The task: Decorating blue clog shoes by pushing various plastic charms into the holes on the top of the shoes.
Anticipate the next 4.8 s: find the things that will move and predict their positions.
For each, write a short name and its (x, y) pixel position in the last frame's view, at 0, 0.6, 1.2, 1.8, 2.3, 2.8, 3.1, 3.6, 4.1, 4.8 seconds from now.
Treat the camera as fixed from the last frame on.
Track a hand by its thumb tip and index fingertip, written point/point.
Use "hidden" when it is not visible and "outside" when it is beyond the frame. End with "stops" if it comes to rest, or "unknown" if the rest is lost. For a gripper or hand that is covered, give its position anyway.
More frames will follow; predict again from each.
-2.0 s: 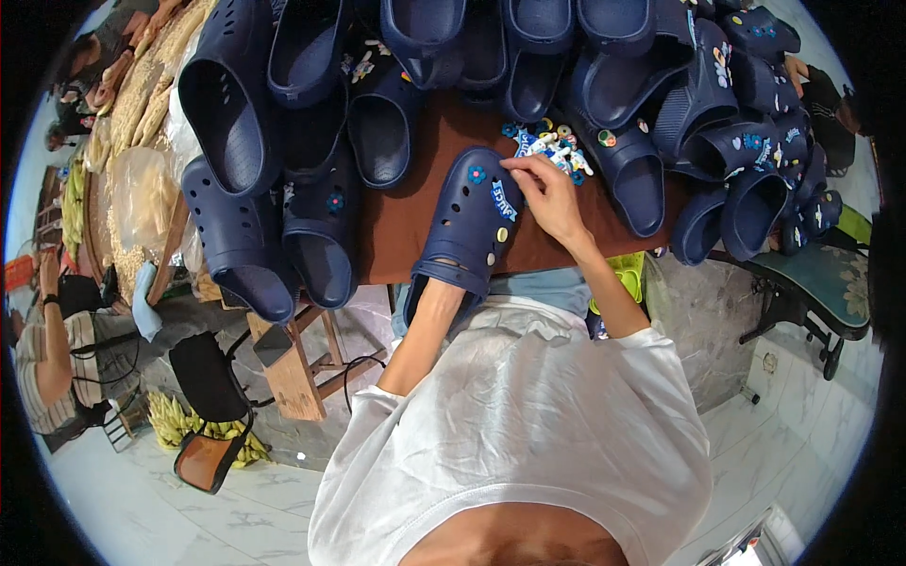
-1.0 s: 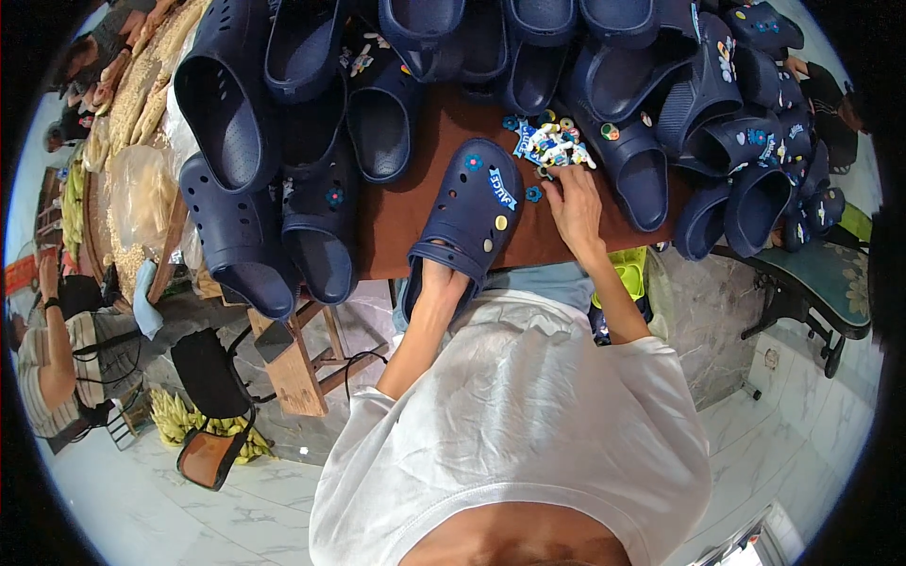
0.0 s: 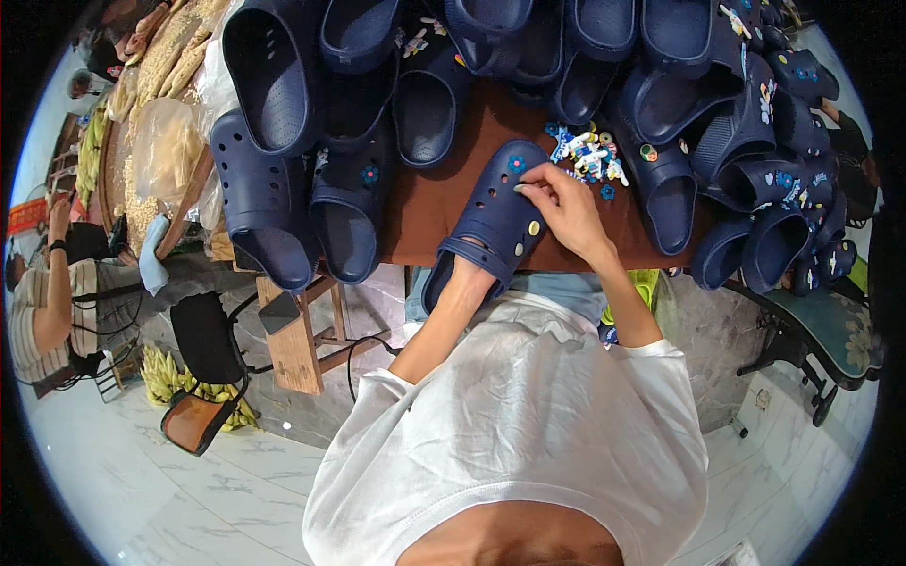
grey-green square charm: (518, 188) (517, 186) (517, 188) (488, 179) (488, 179) (491, 178) (513, 182) stops
small pink and teal charm: hidden hidden hidden hidden hidden (577, 184) (515, 203) (513, 198) (508, 197) (501, 195)
left hand: (487, 201)/(508, 187) (497, 212)/(513, 197) (498, 215)/(515, 200) (479, 205)/(495, 187) (474, 211)/(491, 194) (474, 217)/(489, 201) (484, 216)/(503, 205) (499, 226)/(514, 215) (495, 229)/(502, 216) (487, 223)/(497, 214)
right hand: (527, 189)/(529, 180) (522, 185)/(526, 178) (525, 187)/(529, 182) (522, 204)/(517, 178) (599, 186)/(609, 168) (580, 192)/(581, 182) (520, 204)/(520, 195) (519, 201)/(520, 191) (510, 213)/(505, 192) (508, 203)/(509, 189)

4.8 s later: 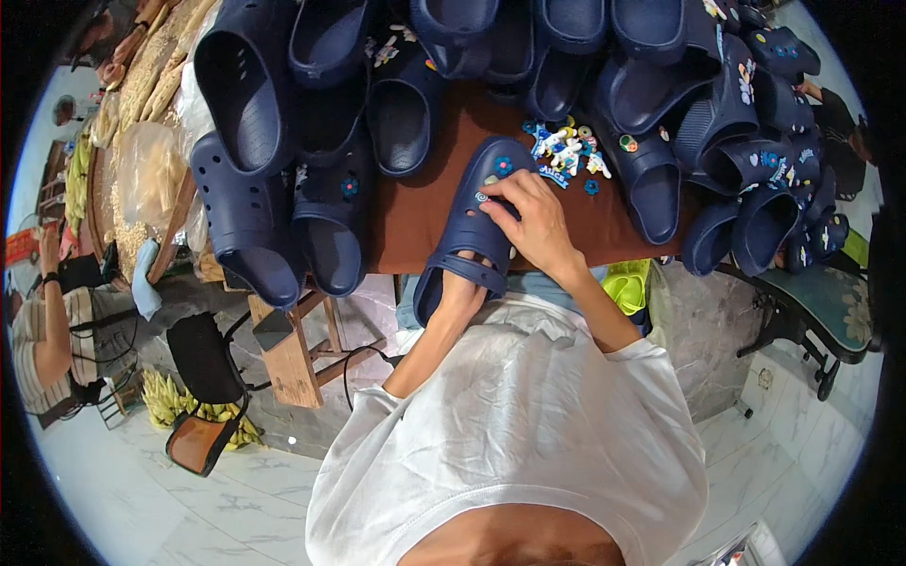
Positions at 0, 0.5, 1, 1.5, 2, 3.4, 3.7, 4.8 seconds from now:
grey-green square charm: (491, 180) (468, 179) (462, 180) (460, 180) (461, 179) (479, 177) (487, 176) hidden
small pink and teal charm: (481, 198) (460, 197) (453, 196) (452, 196) (453, 196) (473, 192) (479, 190) hidden
left hand: (470, 227)/(480, 217) (451, 226)/(467, 212) (444, 224)/(461, 210) (444, 227)/(460, 212) (445, 226)/(459, 211) (463, 231)/(470, 222) (468, 231)/(473, 222) (485, 236)/(491, 224)
right hand: (489, 206)/(489, 191) (573, 174)/(582, 150) (557, 194)/(550, 161) (583, 180)/(578, 164) (572, 177)/(572, 166) (489, 225)/(483, 212) (491, 213)/(487, 202) (492, 205)/(485, 198)

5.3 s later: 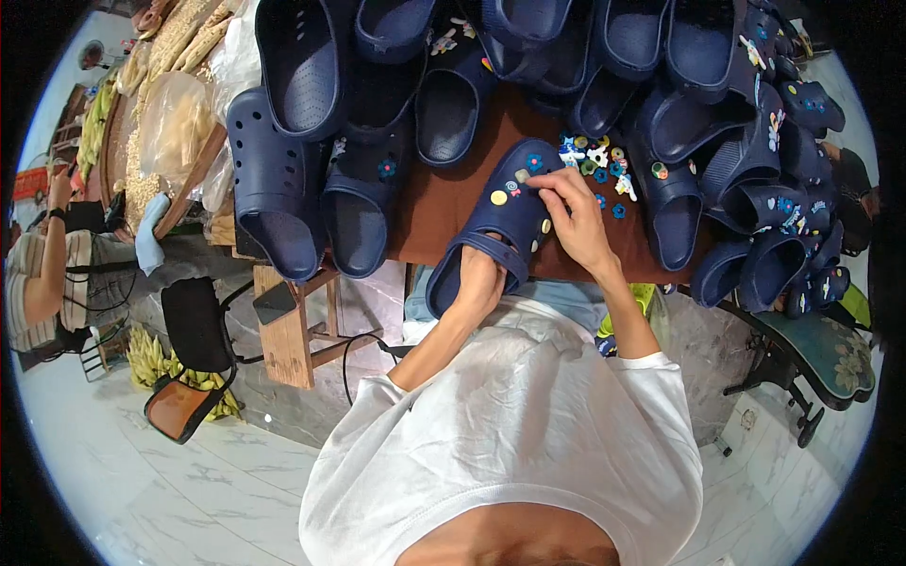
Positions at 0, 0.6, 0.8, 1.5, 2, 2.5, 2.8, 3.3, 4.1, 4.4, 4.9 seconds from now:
navy clog with flower and lettering charms: (501, 224) (505, 219) (511, 221) (524, 178) (727, 2) outside outside outside (577, 2) stops
navy clog: (524, 24) (524, 24) (524, 24) (524, 24) (524, 24) outside outside (457, 107) (490, 224) (488, 217) (490, 212)
grey-green square charm: (521, 175) (510, 173) (508, 174) (488, 107) outside hidden hidden hidden hidden hidden hidden
small pink and teal charm: (512, 188) (500, 186) (498, 187) (477, 132) outside hidden hidden hidden hidden hidden hidden
pale yellow round charm: (498, 197) (483, 195) (483, 196) (456, 152) outside outside outside hidden hidden hidden hidden
left hand: (496, 230)/(503, 215) (491, 268)/(486, 224) (494, 247)/(494, 220) (483, 229)/(487, 200) (516, 158)/(498, 102) (509, 13)/outside (443, 51)/(417, 8) (405, 227)/(387, 173) (455, 295)/(444, 256) (454, 284)/(440, 249) (487, 249)/(488, 229)
right hand: (543, 193)/(533, 182) (563, 223)/(559, 213) (553, 240)/(551, 230) (485, 301)/(512, 237) (667, 132)/(667, 86) (688, 66)/(666, 51) (666, 40)/(640, 36) outside (526, 238)/(542, 198) (539, 226)/(543, 202) (569, 199)/(577, 192)

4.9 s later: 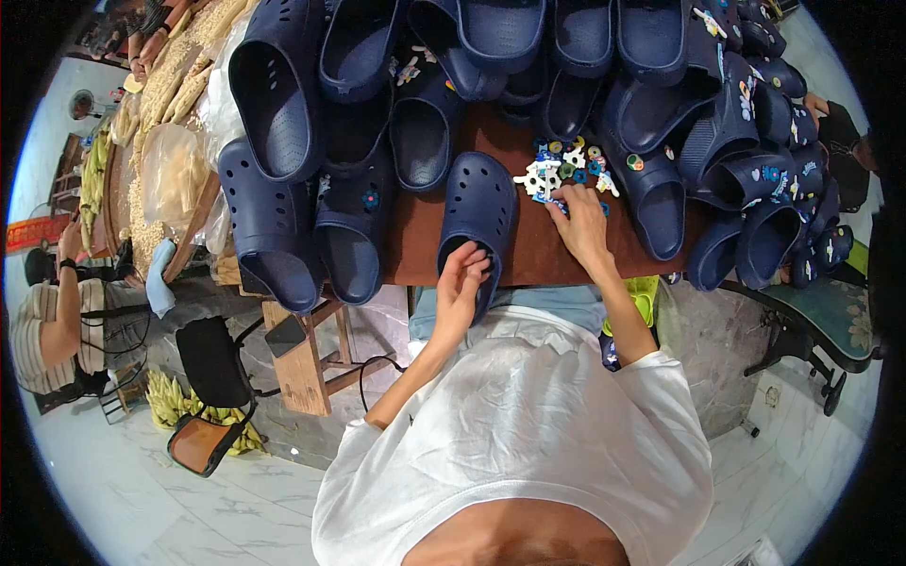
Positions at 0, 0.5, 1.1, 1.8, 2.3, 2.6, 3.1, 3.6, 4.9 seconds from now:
white long-eared character charm: (538, 178) (536, 177) (507, 176) (493, 177) stops
left hand: (475, 265)/(475, 246) (466, 208)/(473, 195) (470, 194)/(489, 177) (472, 199)/(496, 185) unknown
right hand: (552, 206)/(559, 198) (548, 188)/(558, 176) (523, 181)/(518, 174) (504, 180)/(507, 176) (499, 181)/(505, 181) (500, 180)/(506, 179) (500, 180)/(497, 164) (508, 175)/(501, 163) (536, 211)/(539, 205)

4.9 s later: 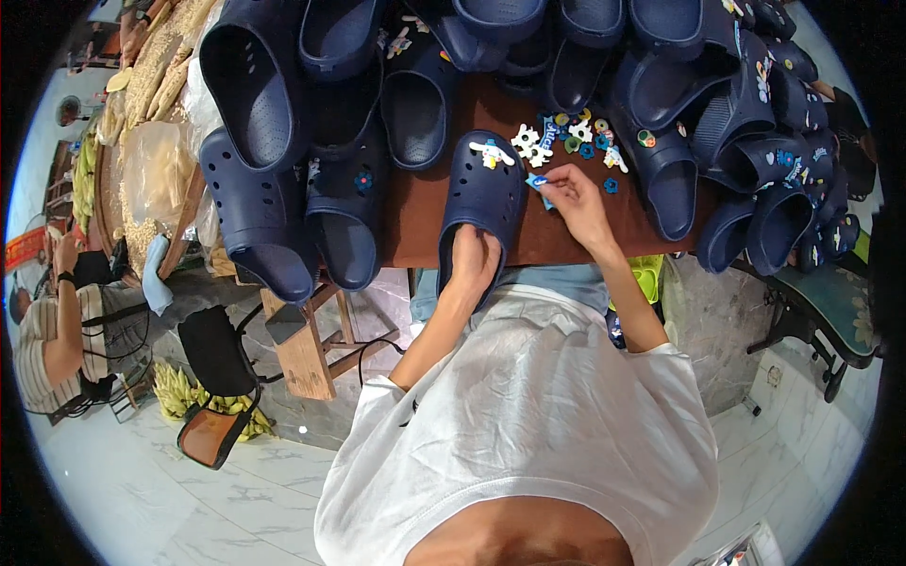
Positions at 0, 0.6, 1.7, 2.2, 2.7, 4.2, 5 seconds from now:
green leaf-shaped charm: (572, 143) (572, 143) (534, 178) (514, 197) stops
right hand: (541, 188)/(544, 181) (542, 184)/(542, 178) (540, 182)/(538, 172) (519, 197)/(517, 191) (515, 195)/(515, 191) (563, 141)/(581, 115) (549, 132)/(573, 121)

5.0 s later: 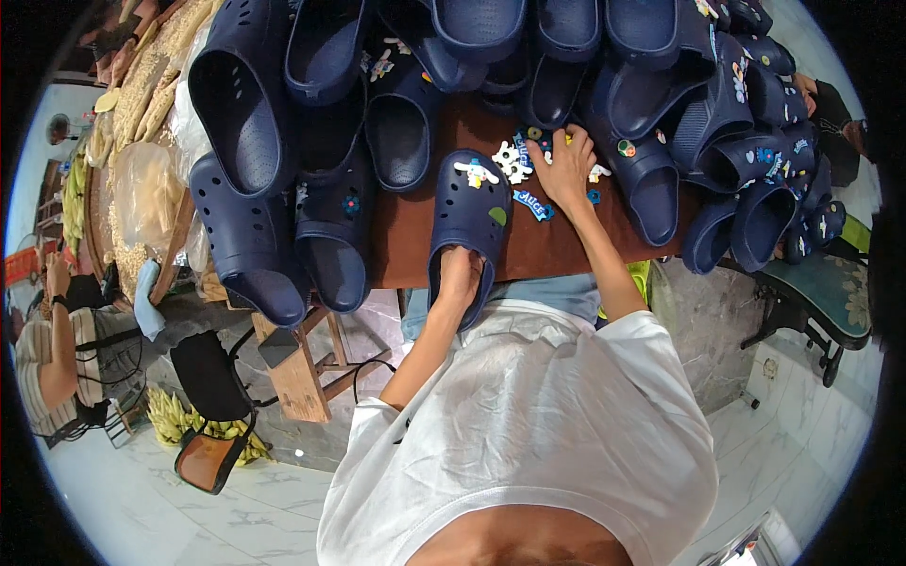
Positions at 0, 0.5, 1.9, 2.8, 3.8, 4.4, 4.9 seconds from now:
left hand: (467, 230)/(473, 221) (473, 234)/(476, 226) (459, 206)/(474, 194) stops
right hand: (530, 147)/(553, 134) (519, 156)/(537, 136) (523, 151)/(527, 140) (500, 189)/(499, 183) (500, 192)/(500, 187) (495, 186)/(500, 179) (504, 190)/(506, 178)

